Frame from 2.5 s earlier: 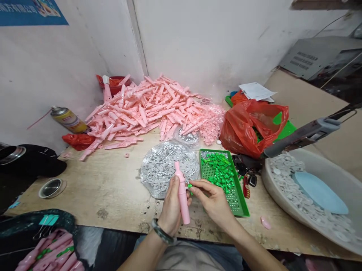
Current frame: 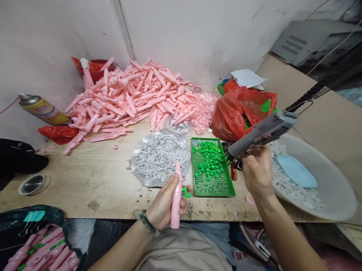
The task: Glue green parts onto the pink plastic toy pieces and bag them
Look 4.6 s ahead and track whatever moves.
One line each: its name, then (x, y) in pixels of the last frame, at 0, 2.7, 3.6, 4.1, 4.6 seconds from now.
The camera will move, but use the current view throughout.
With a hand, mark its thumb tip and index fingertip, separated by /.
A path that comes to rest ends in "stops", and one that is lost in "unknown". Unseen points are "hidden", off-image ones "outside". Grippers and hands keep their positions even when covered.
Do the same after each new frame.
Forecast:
grey electric screwdriver: (263, 133) (253, 142) (250, 157) stops
pink plastic toy body: hidden hidden (164, 156) (168, 173) (166, 175)
left hand: (179, 174)/(183, 182) (80, 183)/(79, 174) (149, 161)/(155, 156) (168, 167)/(171, 170) (168, 170)/(171, 170)
right hand: (244, 158)/(248, 144) (217, 162)/(237, 142) (173, 144)/(171, 146) (176, 174)/(172, 175) (176, 178)/(170, 179)

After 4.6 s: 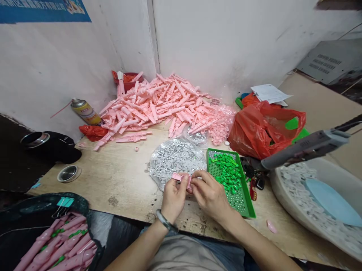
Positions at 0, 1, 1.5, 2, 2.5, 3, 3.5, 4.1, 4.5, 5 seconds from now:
pink plastic toy body: (186, 181) (177, 179) (175, 180) (182, 181) (183, 181) (180, 181) (182, 191) (182, 199) (179, 194) (176, 189)
left hand: (189, 175)/(189, 176) (180, 173)/(179, 173) (177, 173)/(175, 173) (179, 172)/(179, 173) (180, 171)/(179, 173) (182, 173)/(183, 174) (177, 175)/(178, 176) (186, 185)/(185, 175) (179, 179)/(178, 175) (170, 177)/(169, 175)
right hand: (195, 184)/(189, 185) (184, 185)/(179, 181) (186, 187)/(176, 180) (192, 164)/(190, 166) (191, 164)/(190, 167) (183, 180)/(183, 180) (193, 155)/(188, 156) (185, 178)/(179, 179) (184, 147)/(176, 144) (167, 132)/(164, 130)

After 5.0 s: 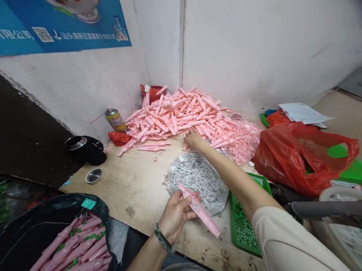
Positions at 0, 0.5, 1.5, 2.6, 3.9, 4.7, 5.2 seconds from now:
pink plastic toy body: (199, 210) (197, 196) (205, 201) (197, 187) (208, 197) (211, 197) (212, 200)
left hand: (192, 195)/(190, 192) (200, 191)/(195, 183) (203, 197)/(204, 191) (187, 179)/(186, 178) (206, 188)/(200, 189) (220, 207)/(206, 187) (218, 205)/(203, 189)
right hand: (187, 143)/(184, 141) (205, 196)/(199, 185) (211, 206)/(205, 193) (220, 161)/(217, 164) (243, 190)/(234, 187) (222, 209)/(215, 201) (223, 213)/(215, 202)

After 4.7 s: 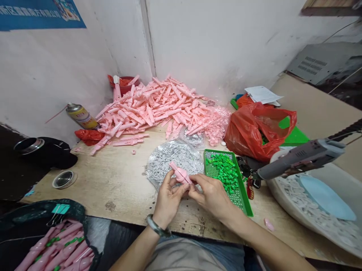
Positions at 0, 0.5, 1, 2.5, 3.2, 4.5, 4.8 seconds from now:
grey electric screwdriver: (301, 159) (301, 159) (301, 159) (301, 159) (301, 159) (282, 186) (323, 237)
pink plastic toy body: (183, 177) (184, 179) (183, 178) (185, 186) (192, 195) (203, 201) (209, 203)
small green plastic part: hidden hidden hidden (192, 181) (200, 194) hidden hidden
left hand: (189, 183)/(179, 170) (188, 182)/(176, 172) (186, 179)/(180, 169) (183, 168)/(187, 172) (193, 177)/(193, 179) (199, 178)/(210, 189) (206, 180)/(214, 195)
right hand: (193, 185)/(187, 180) (193, 188)/(185, 180) (191, 188)/(184, 177) (193, 182)/(188, 176) (223, 181)/(233, 170) (242, 179)/(246, 187) (252, 211)/(252, 213)

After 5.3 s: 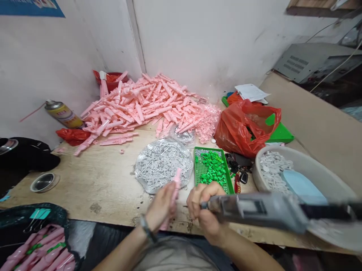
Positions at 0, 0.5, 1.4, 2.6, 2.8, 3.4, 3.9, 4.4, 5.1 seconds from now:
grey electric screwdriver: (271, 178) (260, 157) stops
pink plastic toy body: hidden hidden (157, 185) (170, 188) (172, 190) (169, 187) (167, 189) (168, 185) (169, 184)
left hand: (173, 183)/(176, 193) (112, 158)/(109, 159) (154, 174)/(152, 173) (165, 176)/(168, 180) (166, 178)/(169, 183) (171, 178)/(172, 180) (169, 180)/(171, 180) (170, 177)/(172, 178) (166, 174)/(168, 175)

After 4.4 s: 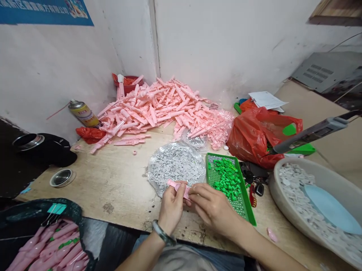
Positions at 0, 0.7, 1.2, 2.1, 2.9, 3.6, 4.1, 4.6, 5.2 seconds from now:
pink plastic toy body: (184, 191) (185, 190) (191, 206) (183, 205) (174, 198) (177, 184) (187, 187) (184, 187) (182, 179)
pink plastic shell half: hidden hidden hidden hidden hidden (182, 150) (188, 183) hidden hidden
left hand: (187, 183)/(187, 184) (183, 179)/(183, 180) (185, 185)/(186, 190) (186, 193)/(183, 183) (172, 180)/(170, 178) (170, 173)/(170, 171) (182, 181)/(183, 176) (182, 182)/(183, 174) (187, 174)/(182, 172)
right hand: (195, 202)/(186, 202) (191, 182)/(190, 185) (186, 186)/(185, 181) (196, 158)/(194, 159) (173, 127)/(171, 123) (185, 153)/(180, 144) (193, 189)/(187, 178) (189, 190)/(184, 178) (189, 187)/(182, 179)

